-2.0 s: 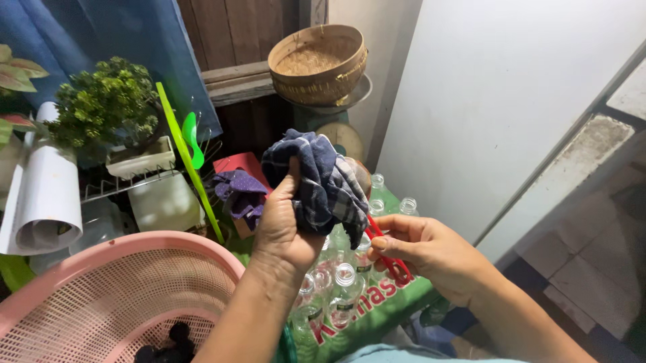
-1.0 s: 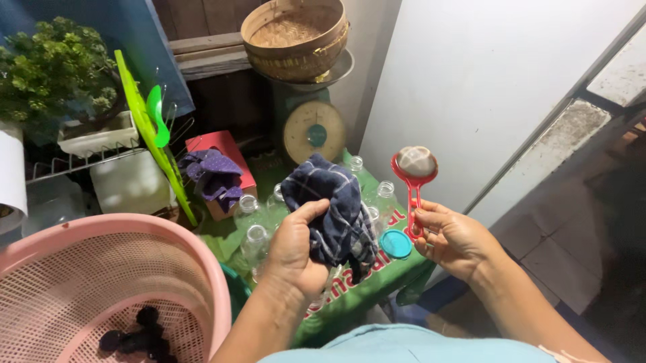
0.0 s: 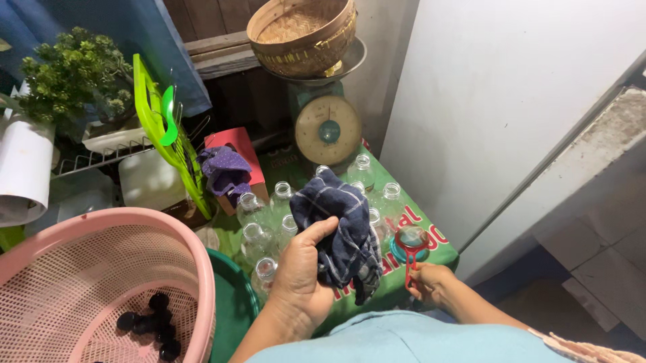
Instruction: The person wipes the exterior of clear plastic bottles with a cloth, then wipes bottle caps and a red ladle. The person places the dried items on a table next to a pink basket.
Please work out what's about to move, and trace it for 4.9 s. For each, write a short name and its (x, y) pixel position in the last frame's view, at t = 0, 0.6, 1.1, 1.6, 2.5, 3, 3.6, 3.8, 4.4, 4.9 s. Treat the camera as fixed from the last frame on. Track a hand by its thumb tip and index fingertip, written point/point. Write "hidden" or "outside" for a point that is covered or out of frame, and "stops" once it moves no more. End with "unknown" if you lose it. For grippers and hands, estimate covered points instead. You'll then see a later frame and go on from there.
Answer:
navy plaid cloth: (339, 230) (343, 228) (370, 229) (380, 248) (146, 275) (73, 270) (65, 347) (106, 317) (181, 345) (196, 313)
left hand: (334, 219)/(341, 211) (338, 217)/(348, 211) (350, 215)/(366, 203) (347, 247)/(347, 260) (48, 239)/(106, 215) (36, 341)/(74, 309) outside outside (117, 274)/(144, 253) outside
right hand: (412, 271)/(407, 266) (419, 257)/(416, 259) (388, 201)/(375, 200) (402, 180)/(394, 187) (203, 236)/(121, 306) (88, 217)/(47, 235) (128, 231)/(143, 237) (105, 206)/(115, 222) (151, 331)/(124, 253) (159, 257)/(148, 240)

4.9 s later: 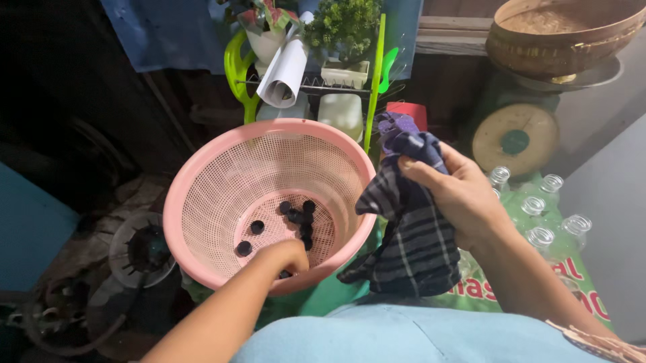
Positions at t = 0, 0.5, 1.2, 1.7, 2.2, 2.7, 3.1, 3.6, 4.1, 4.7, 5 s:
navy plaid cloth: (409, 222) (384, 222) (407, 204) (518, 239) (603, 266) (637, 277) (608, 257) (584, 234) (584, 234) (584, 241) (567, 205)
black bottle cap: hidden hidden (376, 155) (487, 158) (598, 165) (620, 185) (625, 168) (585, 154) (590, 149) (573, 154) (556, 155)
left hand: (298, 272)/(291, 268) (295, 286)/(292, 281) (371, 164)/(370, 153) (482, 137)/(486, 148) (602, 164)/(607, 157) (632, 171)/(633, 174) (621, 177)/(644, 156) (596, 135)/(592, 157) (605, 133)/(602, 142) (565, 147)/(560, 139) (559, 160)/(570, 143)
right hand: (408, 166)/(401, 152) (370, 169)/(364, 162) (412, 149)/(407, 144) (578, 158)/(547, 153) (622, 179)/(586, 174) (644, 198)/(613, 182) outside/(619, 173) (598, 164)/(593, 146) (577, 168)/(567, 156) (632, 164)/(608, 164) (586, 170)/(584, 141)

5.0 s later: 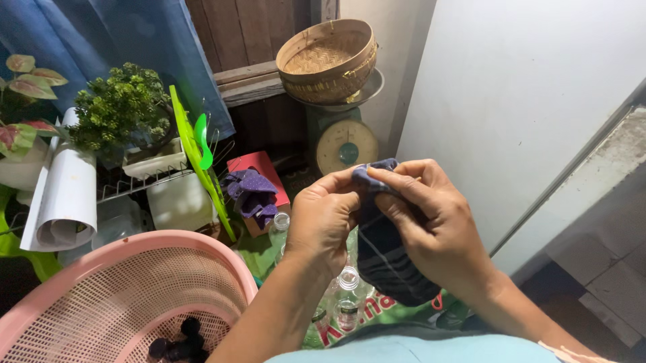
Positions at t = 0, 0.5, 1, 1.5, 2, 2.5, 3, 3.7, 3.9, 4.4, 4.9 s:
navy plaid cloth: (389, 242) (396, 257) (403, 248) (398, 256) (400, 251) (391, 252) (372, 236) (378, 262) (380, 263) (371, 267) (370, 268)
black bottle cap: (363, 188) (371, 184) (378, 180) (386, 176) (381, 177) (401, 174) (418, 161) (369, 212) (378, 196) (366, 223) (364, 222)
left hand: (367, 193)/(368, 172) (385, 191)/(388, 169) (382, 208)/(397, 178) (380, 188)/(371, 176) (358, 182)/(354, 168) (382, 192)/(380, 174) (366, 208)/(358, 178) (349, 174)/(377, 184) (358, 183)/(384, 195) (344, 185)/(372, 199) (347, 184)/(371, 199)
right hand: (386, 204)/(373, 177) (414, 170)/(386, 175) (407, 178)/(393, 169) (405, 187)/(392, 169) (416, 181)/(404, 167) (414, 170)/(399, 173) (418, 180)/(413, 173) (377, 225)/(361, 193) (375, 209)/(375, 182) (365, 241)/(356, 213) (364, 242)/(356, 212)

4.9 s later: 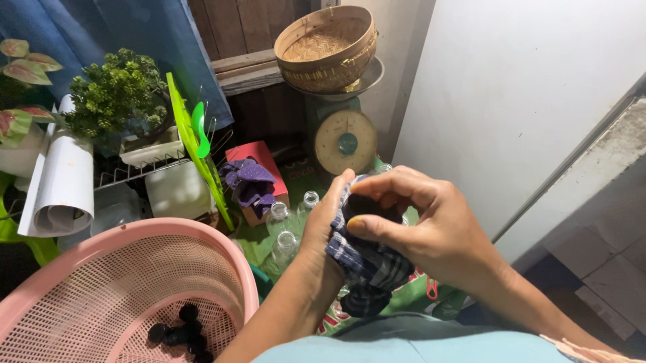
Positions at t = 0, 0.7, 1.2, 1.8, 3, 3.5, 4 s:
navy plaid cloth: (367, 254) (368, 253) (368, 254) (381, 249) (369, 241) (411, 216) (404, 235)
black bottle cap: (361, 207) (367, 203) (365, 205) (392, 173) (339, 168) (319, 184) (335, 205)
left hand: (345, 170)/(369, 186) (342, 169)/(365, 182) (343, 172)/(362, 185) (365, 173)/(377, 175) (330, 173)/(341, 175) (312, 182)/(319, 183) (318, 193)/(325, 203)
right hand: (361, 226)/(353, 197) (361, 221)/(355, 195) (366, 223)/(359, 201) (406, 176)/(394, 168) (356, 242)/(353, 190) (413, 205)/(413, 160) (398, 218)/(398, 174)

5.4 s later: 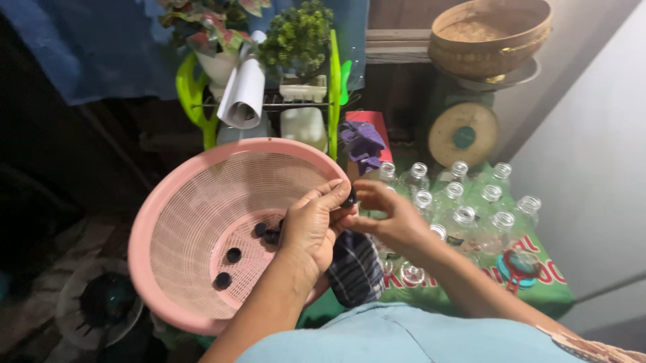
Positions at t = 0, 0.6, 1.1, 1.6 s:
black bottle cap: (348, 197) (406, 194) (480, 192) (474, 184)
left hand: (344, 184)/(344, 182) (391, 181)/(397, 197) (412, 214)/(401, 206) (390, 233)/(379, 213)
right hand: (348, 223)/(352, 186) (403, 205)/(401, 182) (478, 199)/(478, 179) (472, 188)/(473, 168)

